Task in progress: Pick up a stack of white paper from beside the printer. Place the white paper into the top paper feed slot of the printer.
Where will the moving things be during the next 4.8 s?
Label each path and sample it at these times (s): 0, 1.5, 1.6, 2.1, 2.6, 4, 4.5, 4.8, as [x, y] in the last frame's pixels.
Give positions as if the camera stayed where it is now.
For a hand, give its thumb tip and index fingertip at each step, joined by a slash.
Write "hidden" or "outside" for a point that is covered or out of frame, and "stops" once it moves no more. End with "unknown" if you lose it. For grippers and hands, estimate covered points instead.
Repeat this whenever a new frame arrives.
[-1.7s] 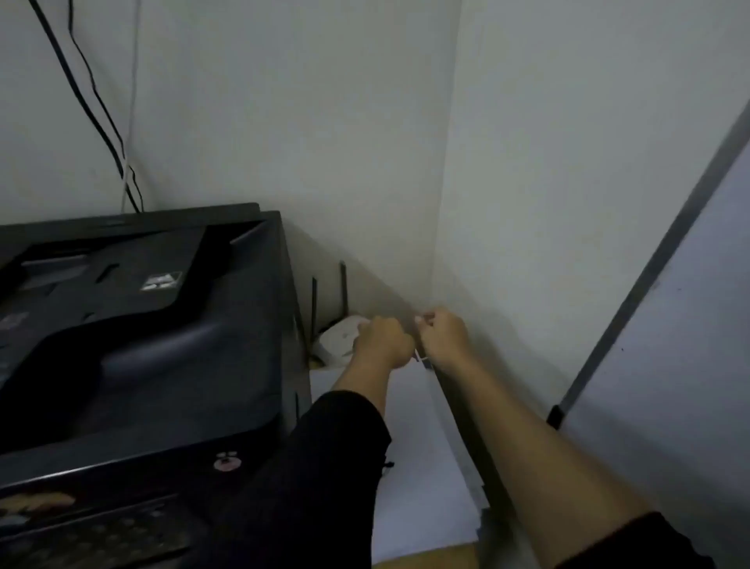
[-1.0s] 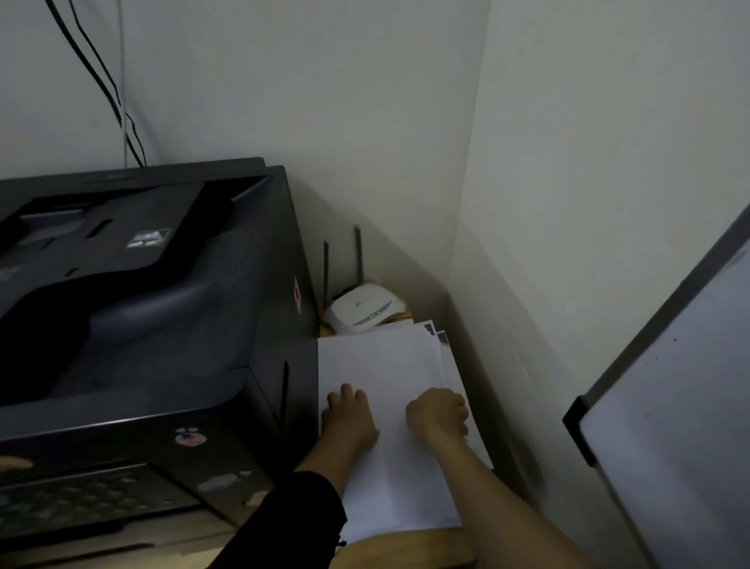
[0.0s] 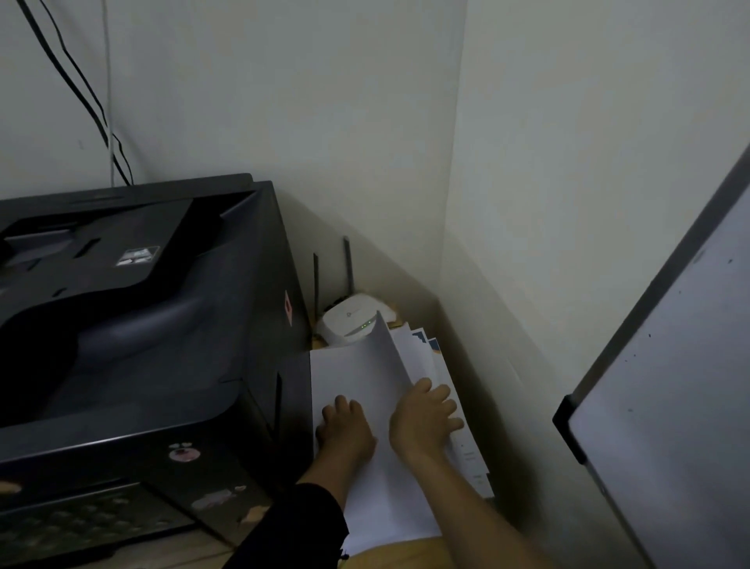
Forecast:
stack of white paper: [377, 425] [274, 184] [208, 193] outside outside outside outside outside
left hand: [374, 432]/[354, 405] [209, 170]/[216, 178] [145, 175]/[159, 182] outside outside outside outside outside
right hand: [400, 403]/[421, 393] [342, 121]/[359, 122] [285, 127]/[303, 129] outside outside outside outside outside

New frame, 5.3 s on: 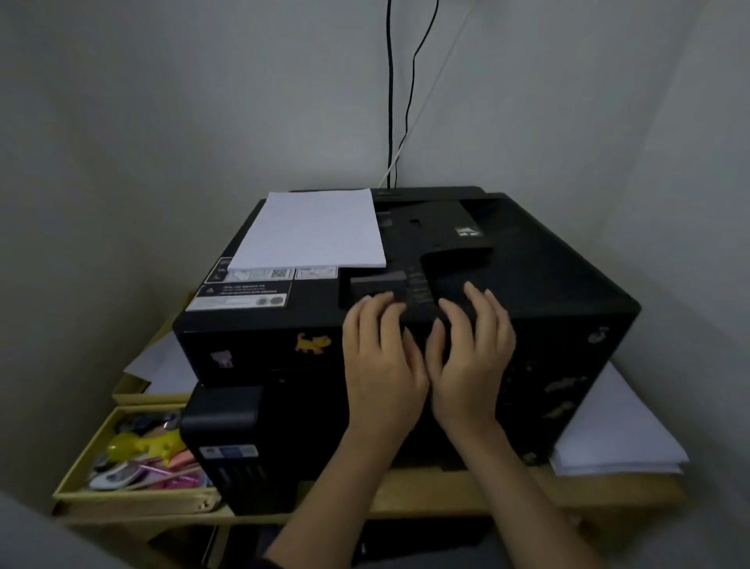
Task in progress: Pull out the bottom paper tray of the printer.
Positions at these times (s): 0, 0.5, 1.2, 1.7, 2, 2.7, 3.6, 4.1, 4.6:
black printer paper tray: [424, 452] [424, 452] [405, 441] [407, 467] [414, 471] outside outside outside outside
left hand: [403, 330]/[399, 308] [374, 428]/[394, 446] [376, 420]/[401, 433] [398, 468]/[385, 475] [409, 457]/[378, 437] outside/[383, 539] outside outside outside
right hand: [443, 322]/[445, 301] [426, 436]/[424, 458] [430, 424]/[417, 434] [438, 449]/[478, 438] [422, 441]/[430, 466] [444, 568]/[447, 568] outside outside outside

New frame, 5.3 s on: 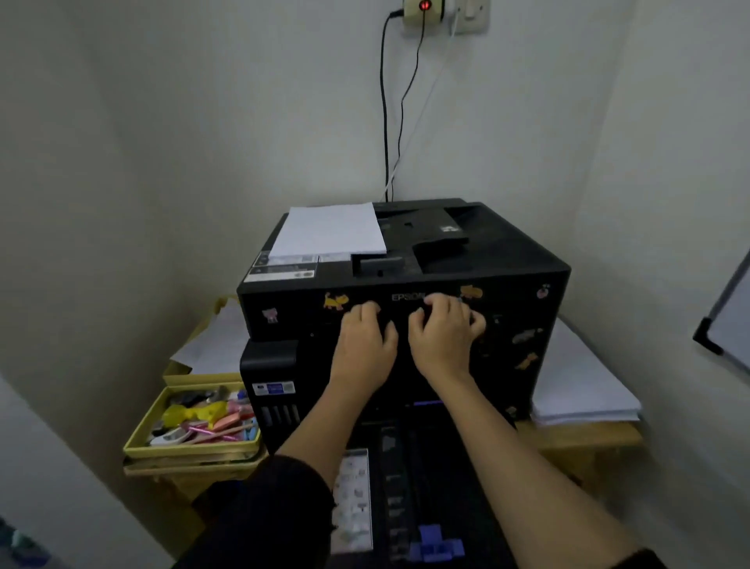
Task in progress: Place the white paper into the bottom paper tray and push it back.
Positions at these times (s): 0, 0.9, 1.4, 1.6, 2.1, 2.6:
stack of white paper: [329, 229] [329, 224] [335, 184] [339, 177] [333, 155] [344, 158]
left hand: [390, 317]/[378, 306] [332, 239]/[325, 242] [313, 199]/[287, 211] [312, 191]/[297, 209] [302, 195]/[291, 189] [302, 192]/[297, 192]
right hand: [422, 313]/[426, 306] [363, 227]/[370, 230] [379, 196]/[380, 193] [384, 190]/[384, 186] [367, 199]/[372, 190] [388, 188]/[386, 190]

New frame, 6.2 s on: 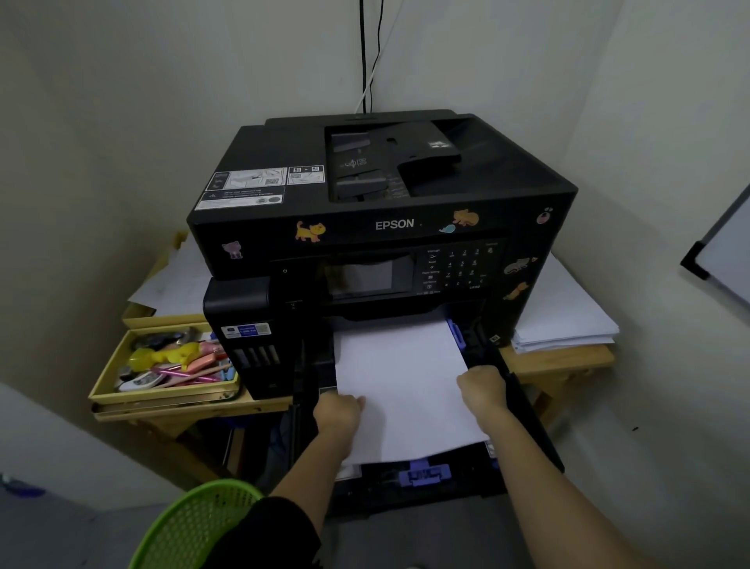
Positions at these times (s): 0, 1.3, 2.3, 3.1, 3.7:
stack of white paper: [403, 385] [399, 386] [392, 352] [393, 355] [392, 330]
black printer paper tray: [412, 422] [412, 422] [398, 379] [399, 380] [397, 346]
left hand: [355, 401]/[333, 392] [417, 516]/[400, 416] [375, 420]/[376, 360] [354, 391]/[281, 412] [308, 299]/[306, 369]
right hand: [468, 389]/[474, 387] [440, 482]/[408, 410] [428, 414]/[406, 357] [450, 384]/[523, 384] [479, 295]/[488, 334]

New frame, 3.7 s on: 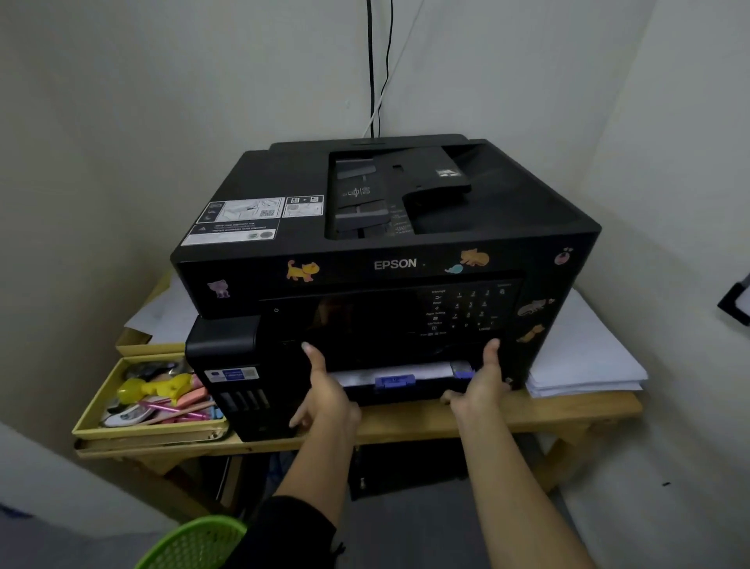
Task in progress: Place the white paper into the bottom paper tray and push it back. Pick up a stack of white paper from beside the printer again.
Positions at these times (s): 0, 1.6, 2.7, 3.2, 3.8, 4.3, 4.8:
stack of white paper: [579, 348] [579, 348] [556, 323] [560, 317] [606, 278] [627, 163] [410, 101]
left hand: [300, 340]/[298, 412] [415, 374]/[412, 418] [553, 351]/[538, 354] [555, 350]/[544, 360] [577, 289]/[551, 295] [590, 150]/[573, 151] [358, 100]/[349, 104]
right hand: [489, 338]/[500, 378] [506, 363]/[515, 376] [598, 336]/[613, 342] [602, 318]/[603, 323] [667, 275]/[667, 279] [677, 115]/[675, 122] [465, 93]/[462, 100]

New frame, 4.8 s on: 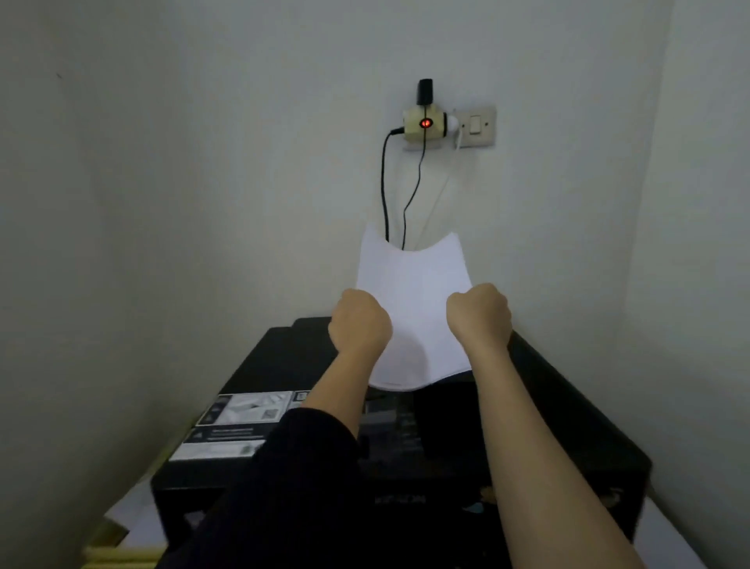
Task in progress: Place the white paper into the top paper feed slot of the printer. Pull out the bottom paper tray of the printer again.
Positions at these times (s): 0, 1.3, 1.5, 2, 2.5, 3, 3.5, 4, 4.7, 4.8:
stack of white paper: [412, 312] [316, 276] [318, 272] [315, 275] [317, 356] [311, 379] [302, 376] stops
left hand: [365, 308]/[358, 307] [267, 289]/[255, 299] [261, 286]/[249, 301] [254, 318]/[247, 303] [247, 344]/[255, 357] [249, 374]/[233, 371] [336, 427]/[311, 379] outside outside outside
right hand: [466, 304]/[462, 313] [345, 295]/[357, 290] [344, 292]/[360, 287] [350, 312]/[362, 300] [347, 345]/[351, 344] [349, 375]/[353, 372] [384, 396]/[408, 369] outside outside outside

